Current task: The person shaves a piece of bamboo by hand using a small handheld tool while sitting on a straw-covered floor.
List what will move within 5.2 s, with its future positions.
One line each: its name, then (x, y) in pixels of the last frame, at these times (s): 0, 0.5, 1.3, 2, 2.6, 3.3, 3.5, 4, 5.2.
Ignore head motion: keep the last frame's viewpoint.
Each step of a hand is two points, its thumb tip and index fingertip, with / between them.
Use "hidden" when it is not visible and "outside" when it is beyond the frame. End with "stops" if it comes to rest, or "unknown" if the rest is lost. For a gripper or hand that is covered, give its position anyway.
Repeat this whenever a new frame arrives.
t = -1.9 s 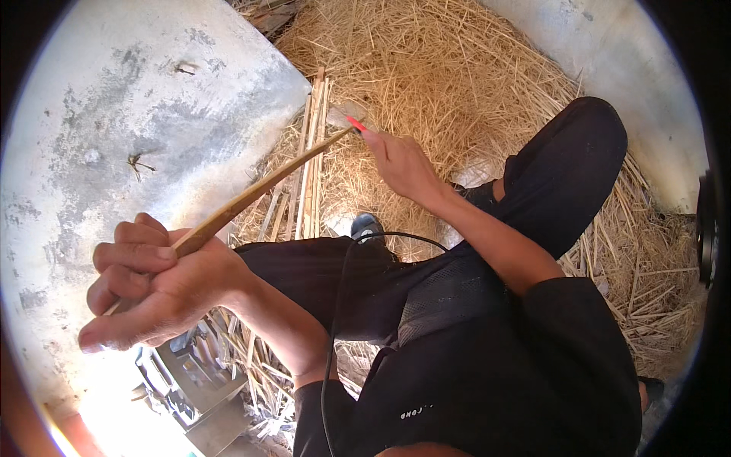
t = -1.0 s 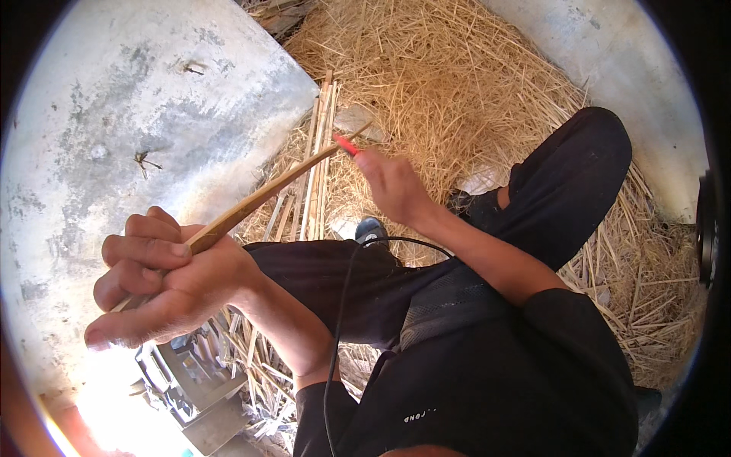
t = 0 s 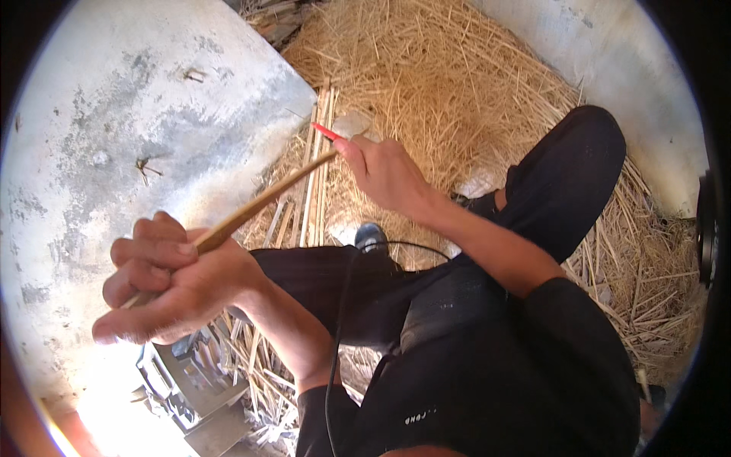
long bamboo strip: (274, 191) (269, 185) (268, 185) (254, 218) (279, 223) (272, 231) (242, 229) (262, 239) (320, 234)
red utility knife: (330, 135) (352, 140) (318, 150) (324, 171) (357, 181) (353, 193) (331, 195) (348, 201) (326, 189)
left hand: (96, 345)/(162, 288) (83, 335)/(157, 287) (89, 330)/(160, 285) (108, 336)/(180, 265) (116, 323)/(207, 292) (149, 351)/(168, 282) (149, 349)/(139, 305) (177, 364)/(226, 299) outside/(125, 322)
right hand: (344, 146)/(361, 165) (367, 148)/(372, 165) (340, 169)/(352, 188) (363, 206)/(370, 232) (394, 212)/(410, 216) (367, 203)/(378, 214) (350, 217)/(362, 225) (371, 212)/(381, 222) (327, 217)/(321, 202)

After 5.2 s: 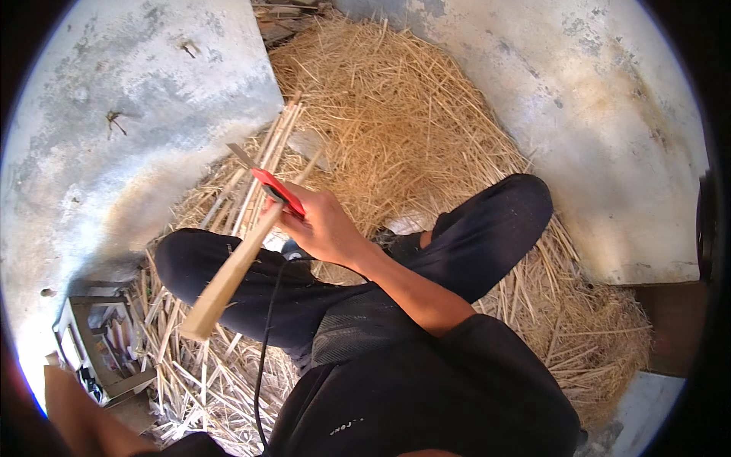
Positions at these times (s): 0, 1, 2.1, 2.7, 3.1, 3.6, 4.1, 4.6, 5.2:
long bamboo strip: (263, 228) (233, 210) (243, 188) (244, 182) (262, 140) (256, 185) (228, 202) (241, 189) (237, 170)
red utility knife: (278, 191) (262, 167) (284, 200) (296, 190) (300, 178) (305, 192) (287, 207) (329, 183) (319, 161)
left hand: (178, 369)/(125, 229) (216, 322)/(143, 213) (93, 284)/(149, 246) (109, 244)/(179, 240) (123, 202)/(192, 203) (124, 256)/(185, 246) (112, 271)/(177, 259) (109, 265)/(181, 256) (73, 231)/(120, 229)
right hand: (272, 215)/(270, 201) (254, 203)/(258, 189) (300, 221)/(312, 229) (308, 205)/(320, 214) (314, 185)/(324, 196) (311, 211)/(320, 220) (305, 217)/(315, 223) (331, 193)/(344, 208) (328, 174)/(322, 186)

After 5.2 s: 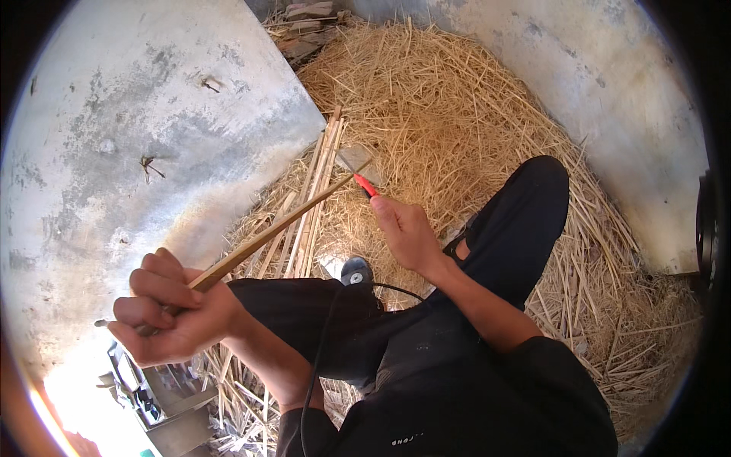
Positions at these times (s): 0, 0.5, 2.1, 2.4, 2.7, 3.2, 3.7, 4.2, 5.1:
long bamboo strip: (272, 231) (282, 213) (277, 201) (286, 207) (287, 204) (286, 210) (293, 200) (288, 198) (290, 194)
red utility knife: (367, 186) (349, 196) (355, 185) (352, 193) (374, 169) (352, 185) (336, 184) (361, 181) (345, 172)
left hand: (110, 323)/(158, 311) (111, 293)/(151, 310) (98, 295)/(163, 302) (101, 302)/(167, 309) (102, 291)/(154, 307) (114, 294)/(139, 285) (129, 298)/(158, 300) (108, 304)/(151, 308) (101, 261)/(148, 291)
right hand: (378, 201)/(373, 212) (354, 202)/(370, 223) (359, 193)/(368, 196) (371, 197)/(382, 201) (382, 175)/(382, 188) (351, 181)/(358, 200) (346, 184)/(361, 203) (359, 183)/(366, 194) (358, 174)/(360, 185)

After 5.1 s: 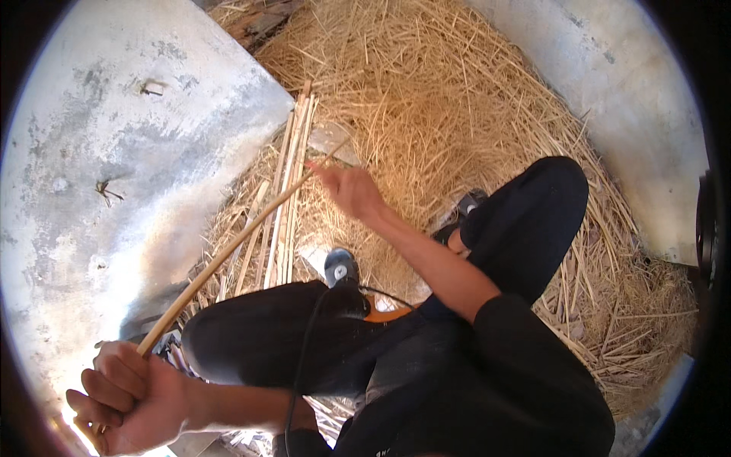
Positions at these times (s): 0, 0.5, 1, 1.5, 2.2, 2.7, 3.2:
long bamboo strip: (231, 247) (228, 216) (198, 200) (181, 207) (179, 205) (172, 202) (163, 203)
red utility knife: (315, 168) (338, 153) (333, 164) (325, 146) (332, 152) (320, 148) (317, 143)
left hand: (69, 389)/(115, 405) (47, 348)/(85, 368) unknown
right hand: (329, 171)/(335, 180) (334, 155)/(349, 175) (330, 157)/(342, 180) (329, 142)/(338, 148) (329, 154)/(343, 167) (322, 149)/(338, 165) (324, 143)/(340, 160)

